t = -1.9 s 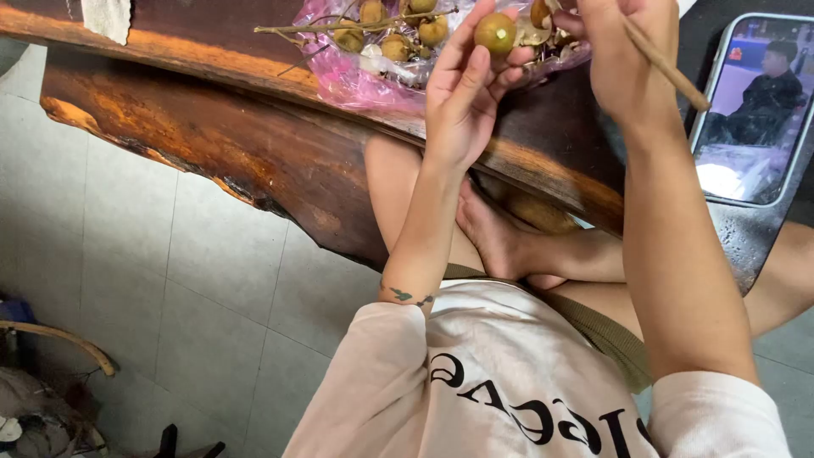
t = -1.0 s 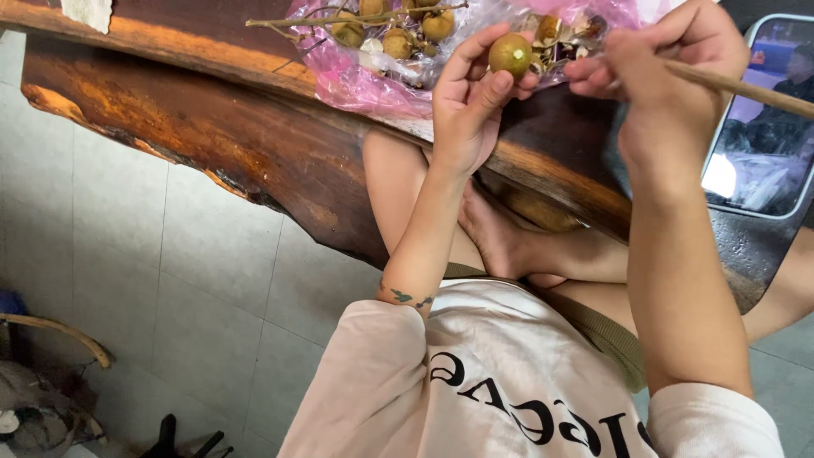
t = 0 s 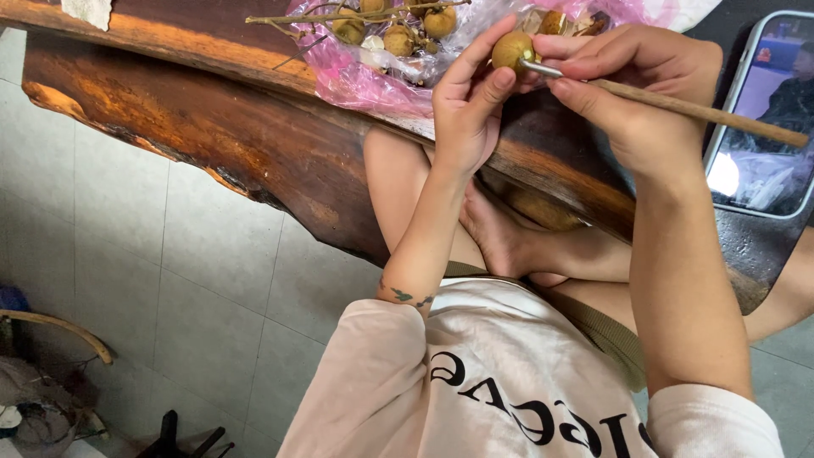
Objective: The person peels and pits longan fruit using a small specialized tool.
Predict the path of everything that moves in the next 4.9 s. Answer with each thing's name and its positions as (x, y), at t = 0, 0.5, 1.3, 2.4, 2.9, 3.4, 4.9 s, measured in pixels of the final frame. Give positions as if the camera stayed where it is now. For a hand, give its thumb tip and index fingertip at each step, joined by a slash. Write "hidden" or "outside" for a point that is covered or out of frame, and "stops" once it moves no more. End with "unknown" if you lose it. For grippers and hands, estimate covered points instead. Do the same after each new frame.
wooden-handled metal pitting tool: (664, 103) (666, 112) (638, 135) (645, 95) (637, 109) (665, 101) (633, 118)
left hand: (507, 75)/(507, 30) (515, 75)/(510, 34) (527, 76)/(513, 38) (501, 65)/(491, 32) (502, 64)/(494, 23) (514, 71)/(508, 30) (491, 61)/(494, 24)
right hand: (557, 78)/(574, 72) (557, 80)/(570, 78) (559, 81)/(574, 90) (564, 36)/(594, 40) (546, 67)/(572, 69) (557, 72)/(577, 77) (551, 65)/(574, 78)

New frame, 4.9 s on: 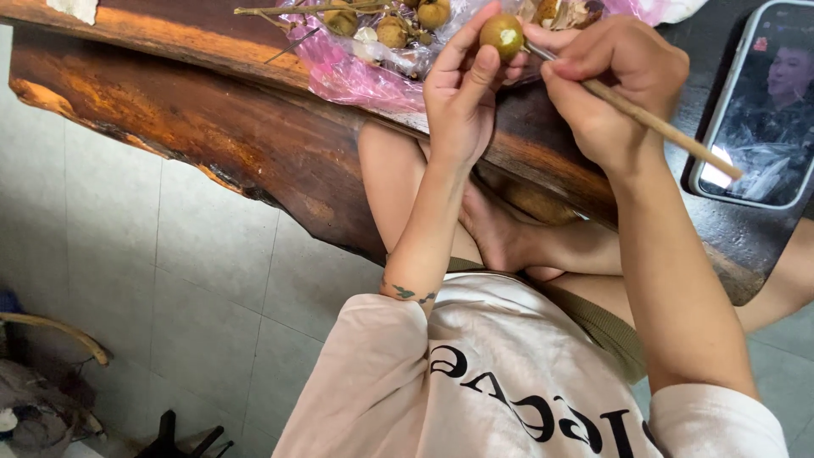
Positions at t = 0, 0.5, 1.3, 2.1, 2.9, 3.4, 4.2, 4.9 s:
longan fruit: (501, 36) (512, 39) (517, 49) (514, 43) (498, 34) (507, 37) (519, 43) (505, 42)
wooden-handled metal pitting tool: (632, 111) (619, 94) (600, 108) (560, 111) (579, 101) (582, 110) (590, 118) (596, 98)
left hand: (488, 53)/(490, 16) (502, 56)/(502, 16) (524, 75)/(510, 35) (510, 63)/(502, 27) (484, 54)/(482, 16) (502, 61)/(492, 26) (524, 70)/(508, 36) (482, 55)/(494, 17)
right hand: (549, 57)/(572, 71) (569, 42)/(560, 26) (545, 70)/(553, 60) (534, 54)/(548, 52) (548, 31)/(566, 35) (535, 56)/(545, 37) (550, 55)/(562, 54) (579, 37)/(568, 22)

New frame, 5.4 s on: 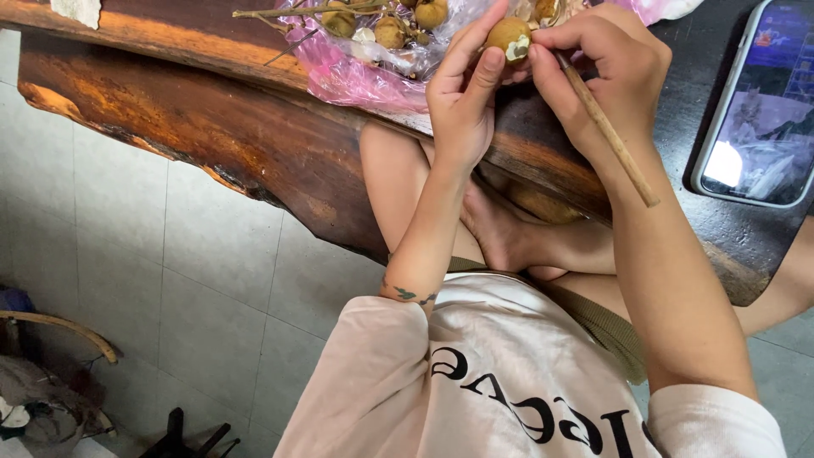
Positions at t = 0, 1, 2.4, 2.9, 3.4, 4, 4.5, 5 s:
wooden-handled metal pitting tool: (598, 114) (626, 114) (605, 122) (613, 122) (647, 103) (666, 80) (667, 69) (658, 80)
left hand: (495, 51)/(500, 16) (514, 60)/(504, 14) (526, 62)/(514, 20) (506, 55)/(514, 17) (479, 52)/(495, 13) (485, 55)/(501, 10) (489, 55)/(508, 16) (497, 55)/(508, 17)
right hand: (543, 47)/(546, 43) (552, 58)/(558, 52) (558, 55)/(565, 50) (564, 52)/(568, 51) (576, 23)/(576, 14) (554, 53)/(570, 42) (551, 48)/(566, 46) (544, 50)/(560, 50)

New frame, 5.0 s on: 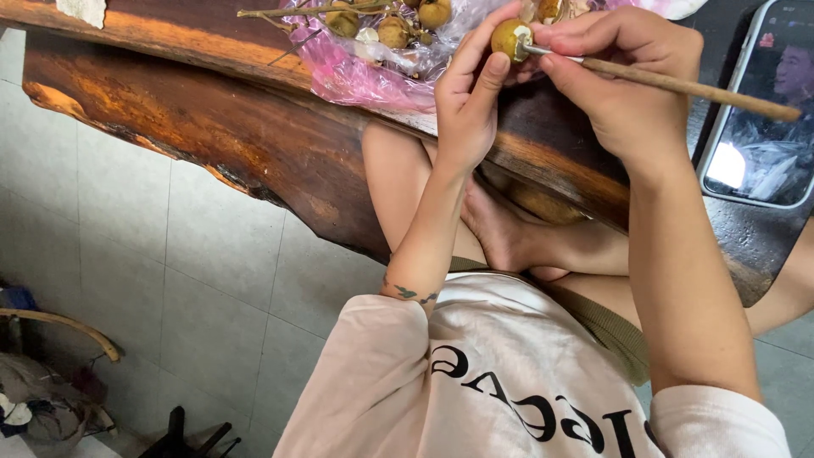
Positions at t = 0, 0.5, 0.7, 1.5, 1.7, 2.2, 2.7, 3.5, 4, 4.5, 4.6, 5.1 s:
wooden-handled metal pitting tool: (661, 80) (651, 97) (637, 105) (603, 125) (604, 125) (606, 122) (612, 117) (603, 89) (588, 104) (573, 116) (582, 114) (593, 110)
left hand: (500, 55)/(511, 18) (510, 57)/(512, 19) (510, 57)/(513, 20) (497, 54)/(503, 17) (497, 54)/(503, 20) (493, 53)/(498, 19) (491, 53)/(496, 18) (481, 51)/(492, 10) (497, 56)/(503, 13) (502, 56)/(508, 13) (493, 60)/(501, 39) (515, 67)/(508, 21)
right hand: (547, 50)/(563, 50) (549, 60)/(563, 58) (548, 56)/(562, 63) (538, 60)/(553, 69) (538, 60)/(554, 64) (538, 58)/(553, 64) (537, 52)/(554, 62) (570, 16)/(546, 11) (542, 46)/(547, 40) (559, 51)/(564, 50) (560, 53)/(562, 54) (549, 54)/(556, 59)

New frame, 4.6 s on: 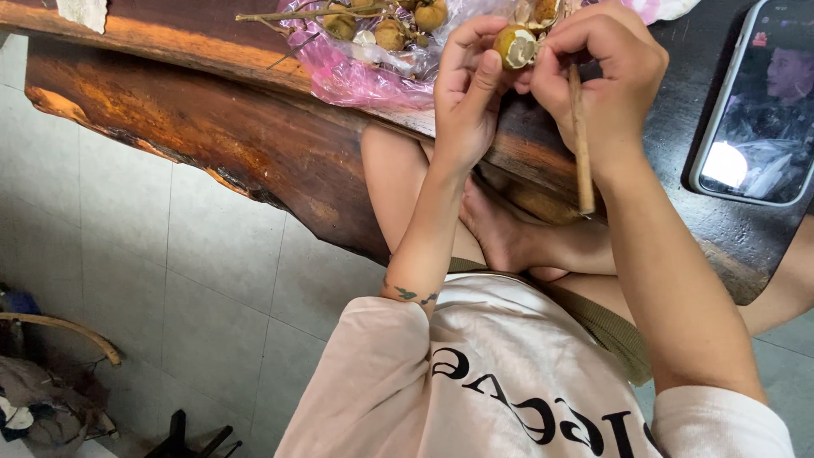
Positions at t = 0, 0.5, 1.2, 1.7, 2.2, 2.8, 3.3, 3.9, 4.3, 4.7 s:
wooden-handled metal pitting tool: (577, 114) (589, 111) (601, 112) (627, 110) (640, 92) (612, 100) (639, 105) (625, 118) (619, 114) (628, 112)
left hand: (490, 62)/(497, 42) (512, 69)/(504, 24) (520, 72)/(504, 24) (515, 73)/(518, 32) (521, 75)/(512, 27) (518, 75)/(520, 32) (496, 63)/(520, 32) (491, 61)/(490, 7) (514, 79)/(497, 23) (513, 71)/(502, 31)
right hand: (555, 54)/(557, 56) (544, 56)/(551, 60) (548, 56)/(545, 53) (550, 51)/(559, 52) (540, 40)/(542, 30) (553, 38)/(561, 47) (542, 40)/(550, 38) (550, 45)/(547, 42) (564, 52)/(567, 51) (551, 54)/(548, 40)

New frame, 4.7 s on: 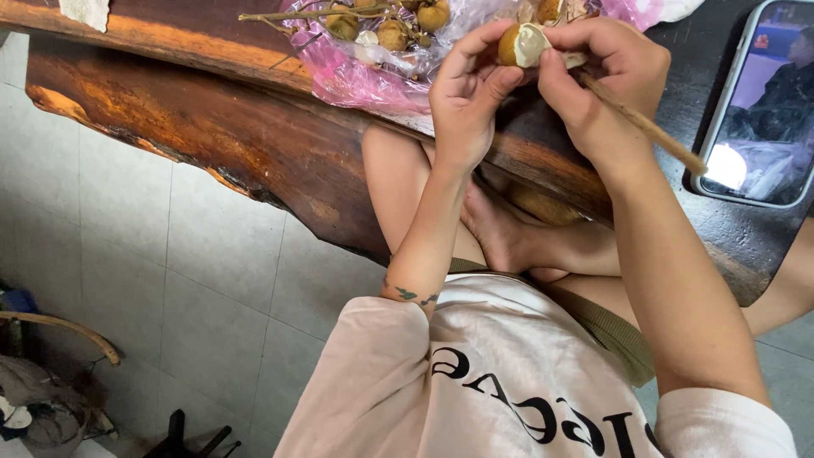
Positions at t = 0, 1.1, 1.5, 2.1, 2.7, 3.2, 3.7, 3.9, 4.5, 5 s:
longan fruit: (523, 46) (519, 44) (511, 42) (514, 44) (518, 52) (518, 60) (517, 41) (516, 43) (518, 46) (502, 36)
wooden-handled metal pitting tool: (630, 112) (655, 106) (639, 102) (654, 92) (687, 87) (687, 79) (625, 73) (619, 79) (605, 92) (625, 92)
left hand: (515, 71)/(503, 31) (489, 58)/(485, 4) (518, 70)/(499, 21) (507, 68)/(506, 21) (491, 65)/(524, 36) (484, 60)/(532, 45) (507, 62)/(510, 10) (506, 64)/(506, 12) (507, 66)/(508, 13) (500, 63)/(490, 12)
right hand: (552, 54)/(550, 40) (552, 49)/(556, 55) (534, 50)/(538, 35) (537, 49)/(535, 35) (553, 51)/(556, 61) (578, 24)/(578, 37) (571, 30)/(582, 5) (566, 32)/(560, 8) (538, 55)/(552, 47) (554, 25)/(573, 18)

